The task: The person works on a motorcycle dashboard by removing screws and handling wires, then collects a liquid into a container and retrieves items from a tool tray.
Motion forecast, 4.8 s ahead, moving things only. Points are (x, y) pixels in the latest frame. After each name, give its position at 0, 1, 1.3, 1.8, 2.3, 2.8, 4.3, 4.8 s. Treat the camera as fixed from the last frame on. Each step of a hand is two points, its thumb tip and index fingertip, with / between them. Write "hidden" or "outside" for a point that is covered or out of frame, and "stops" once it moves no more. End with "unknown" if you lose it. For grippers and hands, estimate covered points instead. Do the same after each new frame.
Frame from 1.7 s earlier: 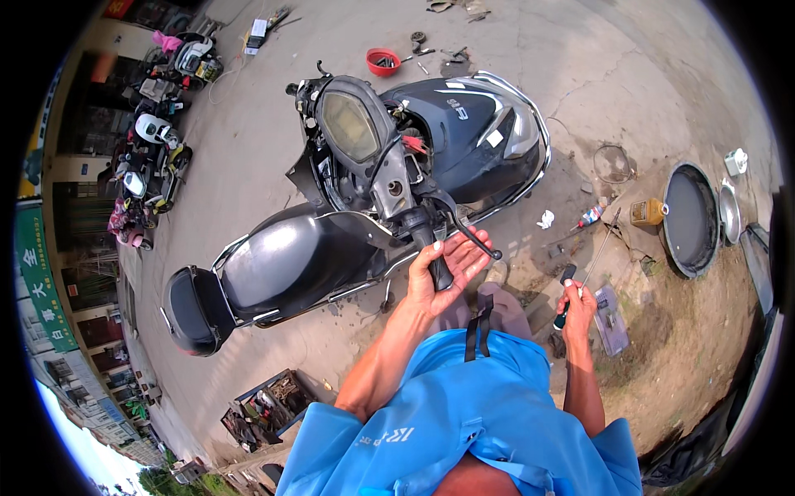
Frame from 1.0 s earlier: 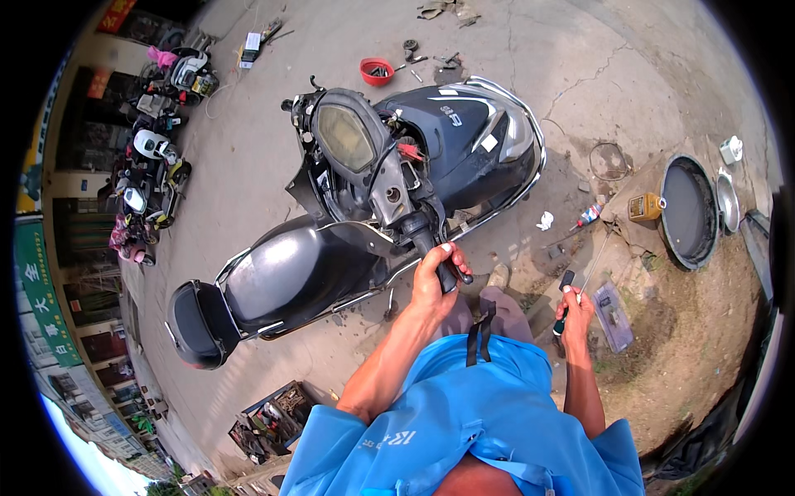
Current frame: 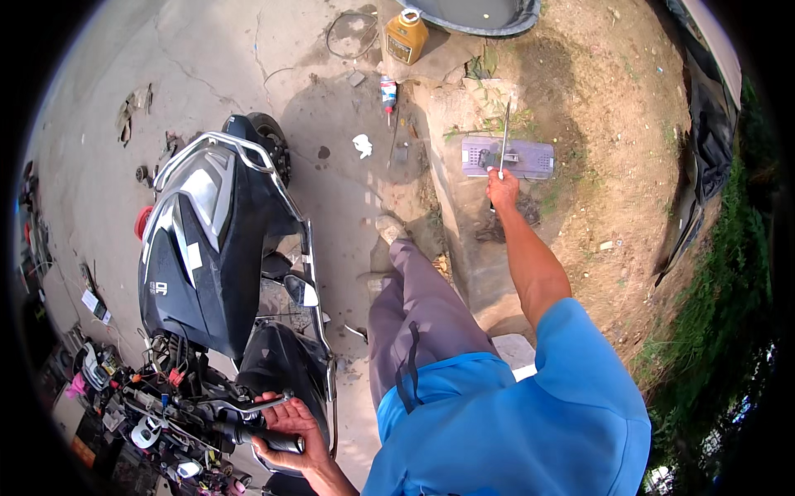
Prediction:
green-handled screwdriver: (501, 167) (483, 202) stops
black scooter brake lever: (258, 405) (278, 398) (280, 398) (263, 373) (279, 363) hidden hidden hidden
left hand: (253, 439)/(256, 396) (260, 440)/(273, 386) (274, 417)/(287, 393) (261, 400)/(263, 361) (254, 369)/(264, 352) (231, 351)/(248, 341) (387, 442)/(384, 435) (414, 464)/(412, 461)
right hand: (488, 167)/(489, 171) (498, 187)/(510, 185) (497, 196)/(500, 190) (469, 177)/(470, 170) (444, 158)/(443, 154) (385, 161)/(382, 149) (321, 311)/(319, 305) (354, 372)/(357, 369)

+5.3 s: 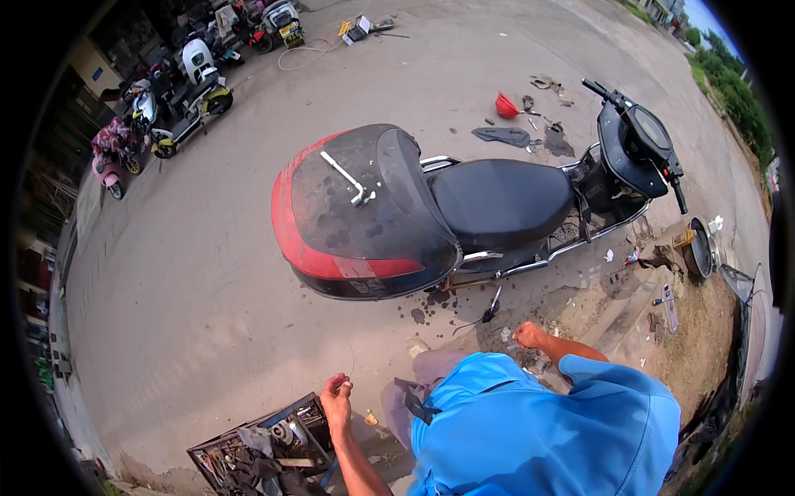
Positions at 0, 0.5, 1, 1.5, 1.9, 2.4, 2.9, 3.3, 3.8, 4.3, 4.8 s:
plastic syringe with hose: hidden hidden hidden hidden (405, 282) (399, 272) (422, 309) (442, 339) (448, 343) (448, 378) (455, 449)
dark metal cup: (432, 279) (432, 279) (432, 279) (432, 279) (432, 279) (432, 279) (432, 279) (432, 279) (414, 269) (441, 320) (506, 400)
left hand: (350, 384)/(345, 375) (333, 352)/(335, 345) (363, 350)/(365, 344) (378, 341)/(377, 337) (393, 310)/(392, 303) (394, 276)/(396, 266) (409, 308)/(409, 308) (427, 317)/(423, 317) (404, 275)/(404, 278) (432, 313)/(429, 311) (507, 387)/(504, 382)
right hand: (516, 337)/(519, 341) (493, 416)/(488, 419) (453, 466)/(449, 466) (453, 433)/(449, 431) (415, 374)/(409, 371) (421, 352)/(417, 349) (407, 342)/(421, 339) (421, 345)/(429, 343) (427, 345)/(431, 345) (425, 374)/(430, 374) (437, 435)/(441, 435)

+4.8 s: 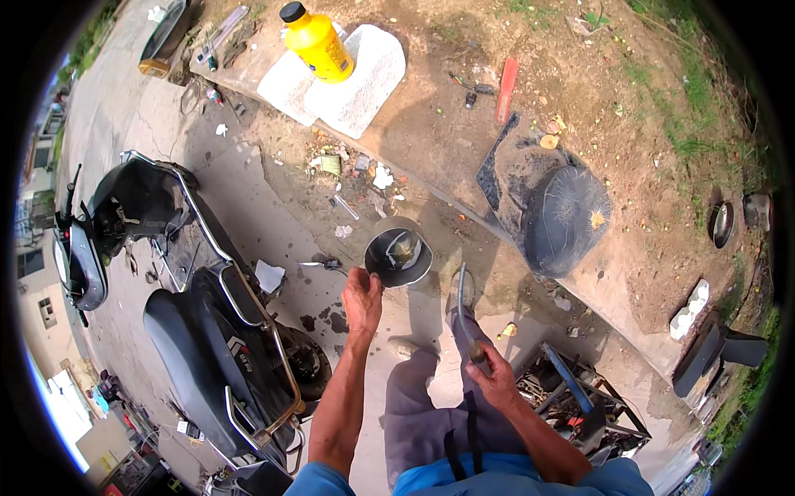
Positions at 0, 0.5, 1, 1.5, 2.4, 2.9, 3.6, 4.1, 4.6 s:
plastic syringe with hose: (478, 357) (498, 307) (447, 247) (434, 199) (434, 187) (431, 181) (428, 174) stops
dark metal cup: (399, 255) (396, 152) (393, 137) (394, 130) stops
left hand: (374, 275)/(370, 280) (376, 170)/(366, 173) (371, 155)/(362, 153) (374, 149)/(363, 154) (430, 189)/(439, 195) (426, 188)/(442, 191) (428, 183)/(450, 186) stops
right hand: (467, 368)/(472, 348) (483, 328)/(492, 306) (441, 272)/(448, 256) (434, 223)/(434, 215) (441, 222)/(450, 198) (442, 228)/(444, 217) (442, 222)/(447, 222) (443, 219)/(451, 220) (446, 213)/(463, 197)

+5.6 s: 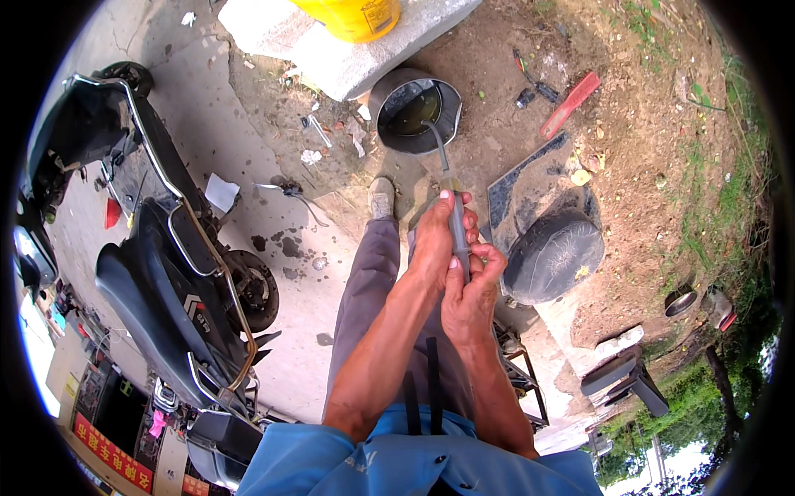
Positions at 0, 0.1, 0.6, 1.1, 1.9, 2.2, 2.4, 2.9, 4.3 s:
left hand: (446, 189)/(469, 200) (446, 189)/(469, 200) (454, 201)/(476, 215) (462, 204)/(476, 225) stops
right hand: (456, 263)/(474, 249) (457, 264)/(474, 251) (460, 261)/(473, 254) (467, 259)/(473, 256) (465, 271)/(472, 264) (464, 277)/(474, 269) (465, 278)/(474, 271) (467, 283)/(478, 278) (468, 301)/(481, 293)

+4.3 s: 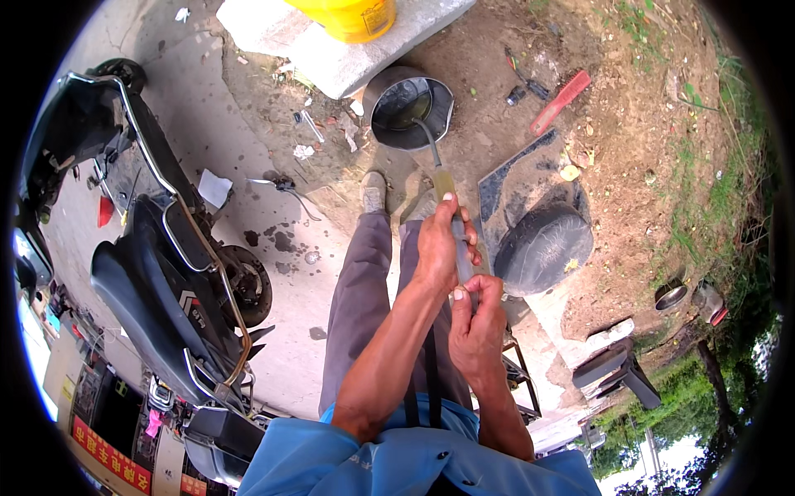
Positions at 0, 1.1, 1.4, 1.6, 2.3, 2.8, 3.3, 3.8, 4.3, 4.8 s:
plastic syringe with hose: (451, 207) (452, 209) (452, 210) (453, 210) (453, 212) (453, 210) (461, 226) (444, 235) (451, 264) (466, 298)
left hand: (450, 193)/(466, 218) (450, 195)/(467, 217) (449, 195)/(466, 217) (449, 195)/(467, 216) (449, 196)/(466, 220) (449, 194)/(465, 217) (465, 217)/(465, 226) (452, 243)/(434, 242) (462, 285)/(439, 263) (473, 322)/(443, 296)
right hand: (459, 292)/(471, 284) (461, 301)/(473, 293) (461, 304)/(473, 294) (461, 305)/(474, 295) (462, 311)/(475, 301) (459, 307)/(472, 299) (469, 301)/(482, 275) (476, 261)/(474, 242) (459, 261)/(447, 243) (481, 301)/(461, 268)

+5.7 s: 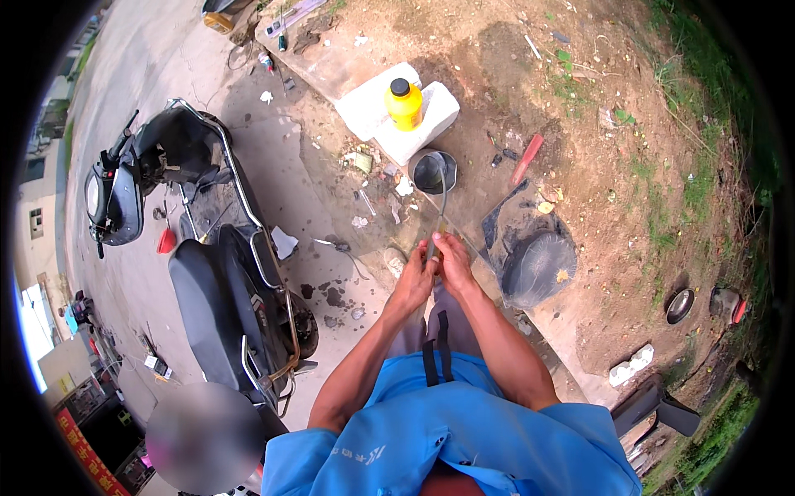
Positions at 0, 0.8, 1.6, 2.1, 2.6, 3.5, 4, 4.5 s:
plastic syringe with hose: (435, 246) (441, 235) (451, 231) (441, 242) (373, 258) (223, 140) (194, 95) (170, 72)
left hand: (434, 257)/(430, 249) (436, 226)/(456, 231) (448, 231)/(464, 236) (438, 257)/(428, 248) (370, 280)/(363, 260) (227, 157)/(220, 146) (194, 106)/(186, 100) (175, 82)/(160, 84)
right hand: (438, 233)/(431, 234) (421, 274)/(451, 231) (442, 260)/(459, 233) (470, 235)/(470, 230) (394, 212)/(387, 205) (226, 104)/(227, 107) (199, 75)/(200, 78) (172, 55)/(175, 56)

